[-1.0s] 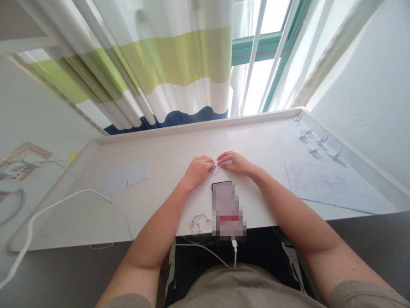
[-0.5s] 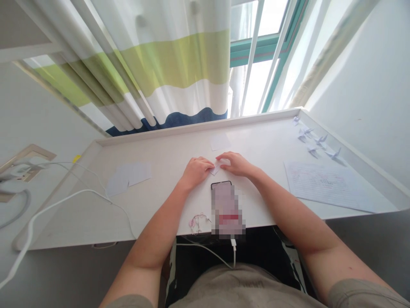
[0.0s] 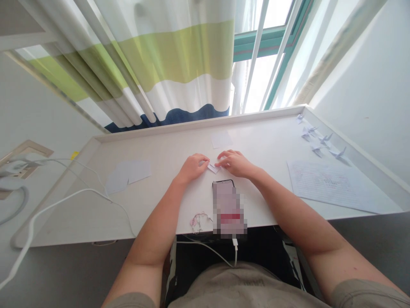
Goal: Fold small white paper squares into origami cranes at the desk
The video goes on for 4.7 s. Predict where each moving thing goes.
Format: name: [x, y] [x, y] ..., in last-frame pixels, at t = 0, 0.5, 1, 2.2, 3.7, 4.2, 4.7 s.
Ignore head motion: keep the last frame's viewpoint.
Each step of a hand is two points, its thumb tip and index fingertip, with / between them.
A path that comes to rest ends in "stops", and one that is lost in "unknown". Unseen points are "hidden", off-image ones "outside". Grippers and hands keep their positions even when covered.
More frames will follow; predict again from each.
small folded white paper: [212, 168] [216, 168] [215, 160] [218, 159] [214, 161] [217, 163] [212, 163]
left hand: [207, 162]/[211, 163] [214, 165]/[213, 167] [214, 157]/[212, 159] [210, 150]/[215, 158] [214, 157]/[210, 163] [219, 162]/[216, 161] [211, 161]/[212, 160]
right hand: [223, 165]/[214, 168] [222, 164]/[214, 164] [216, 157]/[215, 159] [219, 152]/[220, 156] [217, 158]/[213, 154] [216, 155]/[218, 159] [215, 167]/[213, 165]

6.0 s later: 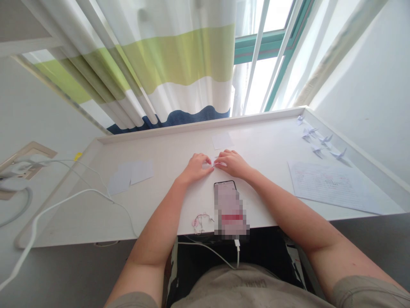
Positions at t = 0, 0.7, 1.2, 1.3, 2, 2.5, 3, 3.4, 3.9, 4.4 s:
left hand: [213, 168]/[211, 166] [212, 168]/[212, 168] [213, 165]/[210, 164] [213, 165]/[211, 160] [213, 165]/[216, 164] [214, 165]/[217, 165] [214, 165]/[215, 157] [214, 165]/[220, 158] [214, 165]/[221, 159] [213, 166]/[223, 161]
right hand: [216, 166]/[214, 167] [218, 164]/[218, 168] [219, 160]/[219, 164] [219, 161]/[218, 164] [220, 158]/[220, 159] [218, 158]/[218, 158] [220, 158]/[218, 156] [223, 157]/[220, 158] [232, 151]/[225, 149] [227, 160]/[223, 165]

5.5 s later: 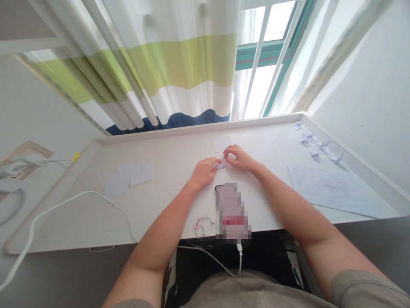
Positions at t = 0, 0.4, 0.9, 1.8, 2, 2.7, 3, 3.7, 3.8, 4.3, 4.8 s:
left hand: [215, 168]/[222, 162] [215, 168]/[224, 162] [216, 168]/[225, 166] [215, 169]/[224, 160] [215, 168]/[226, 160] [216, 170]/[228, 163] [219, 169]/[225, 166] [220, 170]/[222, 171] [220, 169]/[221, 172] [217, 170]/[219, 172] [218, 158]/[219, 164]
right hand: [227, 159]/[223, 160] [228, 159]/[224, 161] [234, 156]/[227, 158] [229, 159]/[226, 159] [228, 158]/[226, 159] [227, 161]/[225, 162] [225, 162]/[224, 162] [225, 163]/[223, 164] [224, 165]/[223, 165] [225, 165]/[225, 165] [223, 159]/[224, 159]

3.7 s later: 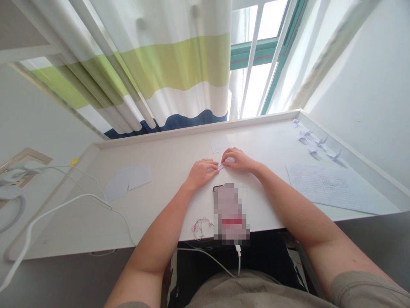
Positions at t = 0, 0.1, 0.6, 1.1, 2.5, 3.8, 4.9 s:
small folded white paper: [220, 167] [220, 166] [219, 167] [218, 159] [221, 155] [219, 155] [224, 157]
left hand: [217, 171]/[220, 172] [217, 170]/[219, 172] [214, 170]/[217, 172] [215, 159]/[217, 165] [222, 165]/[220, 164] [220, 163]/[213, 160] [224, 161]/[220, 169]
right hand: [223, 164]/[221, 165] [222, 166]/[221, 165] [223, 165]/[223, 165] [220, 159]/[221, 160] [218, 156]/[222, 160] [219, 154]/[220, 160] [214, 159]/[217, 164]

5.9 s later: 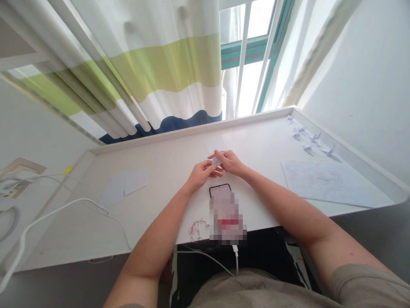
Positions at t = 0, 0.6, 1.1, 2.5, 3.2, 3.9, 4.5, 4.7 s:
small folded white paper: [216, 161] [209, 162] [210, 163] [212, 164] [208, 169] [208, 169] [210, 167] [209, 166]
left hand: [220, 164]/[218, 168] [214, 159]/[211, 164] [216, 162]/[215, 163] [216, 163]/[213, 165] [212, 170]/[214, 171] [213, 168]/[214, 170] [216, 162]/[216, 165] [216, 163]/[215, 166]
right hand: [213, 150]/[209, 162] [211, 156]/[211, 157] [213, 159]/[213, 159] [214, 152]/[217, 160] [218, 166]/[214, 163] [217, 165]/[214, 161] [212, 161]/[216, 165] [211, 160]/[214, 164]

